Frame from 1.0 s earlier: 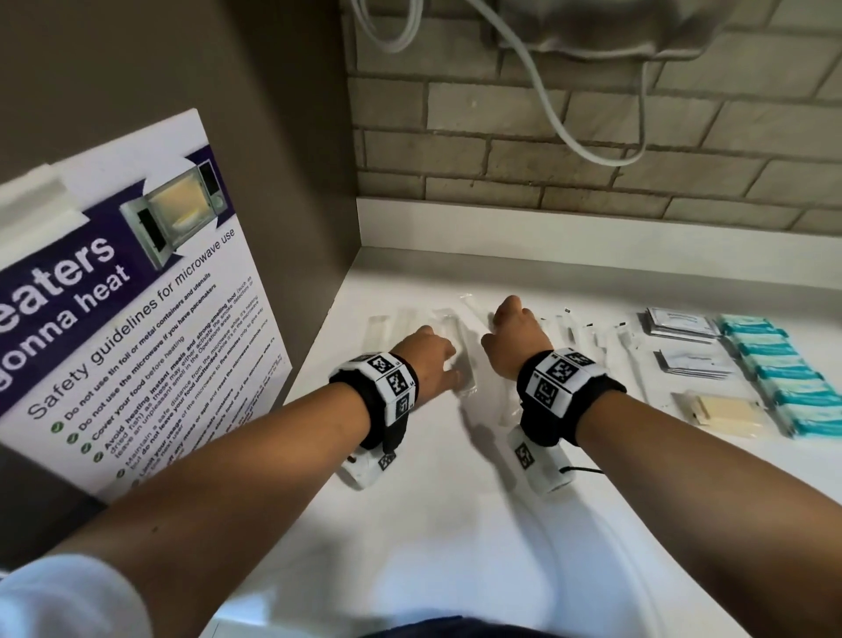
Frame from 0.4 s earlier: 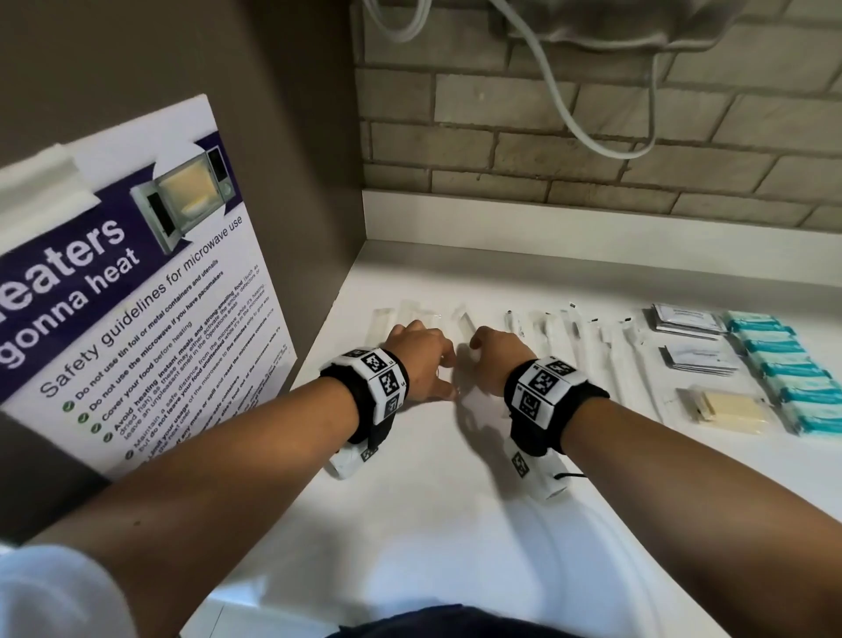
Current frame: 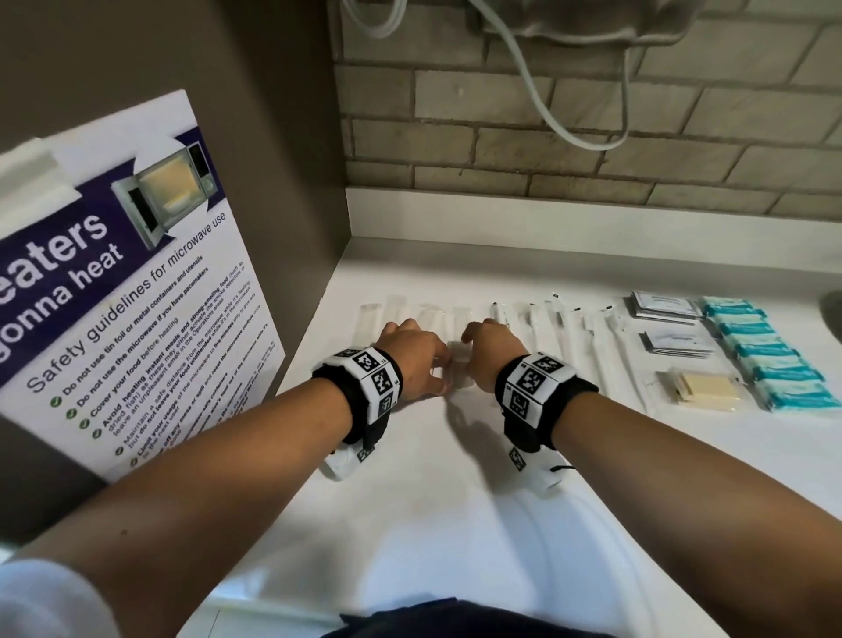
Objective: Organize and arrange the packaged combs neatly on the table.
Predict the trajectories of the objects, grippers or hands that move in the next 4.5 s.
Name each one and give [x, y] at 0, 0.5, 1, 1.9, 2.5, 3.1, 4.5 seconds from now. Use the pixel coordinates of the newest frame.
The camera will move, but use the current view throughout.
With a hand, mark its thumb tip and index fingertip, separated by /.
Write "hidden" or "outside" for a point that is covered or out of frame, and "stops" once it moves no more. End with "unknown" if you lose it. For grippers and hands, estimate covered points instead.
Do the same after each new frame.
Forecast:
comb in clear wrapper: [438, 328] [447, 343] [455, 353] [448, 355] [447, 345] stops
comb in clear wrapper: [426, 320] [424, 330] [429, 334] [408, 333] [420, 328] stops
left hand: [447, 387]/[443, 379] [443, 400]/[436, 386] [442, 399]/[443, 378] [419, 384]/[413, 379] [445, 378]/[450, 352] [453, 394]/[439, 382] [430, 378]/[419, 367]
right hand: [472, 358]/[467, 339] [460, 407]/[463, 383] [450, 400]/[467, 398] [443, 396]/[446, 391] [471, 378]/[462, 353] [484, 392]/[477, 375] [457, 381]/[456, 365]

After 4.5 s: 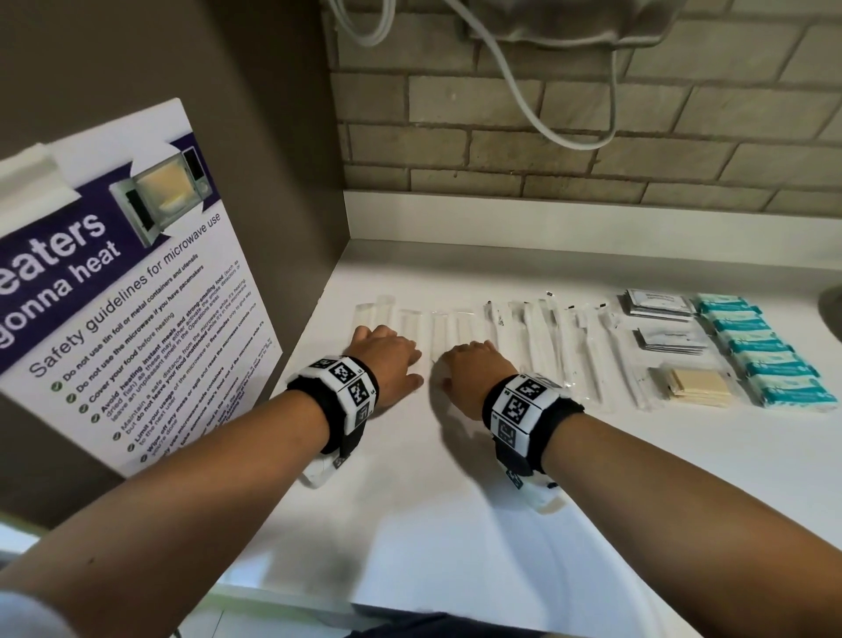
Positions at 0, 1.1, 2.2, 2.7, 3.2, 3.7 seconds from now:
left hand: [423, 374]/[413, 364] [425, 374]/[416, 358] [351, 361]/[349, 360] [354, 358]/[359, 351] [379, 351]/[382, 337] [391, 374]/[385, 359]
right hand: [449, 377]/[449, 362] [443, 372]/[449, 365] [391, 362]/[394, 359] [387, 364]/[390, 359] [405, 352]/[405, 346] [415, 363]/[410, 352]

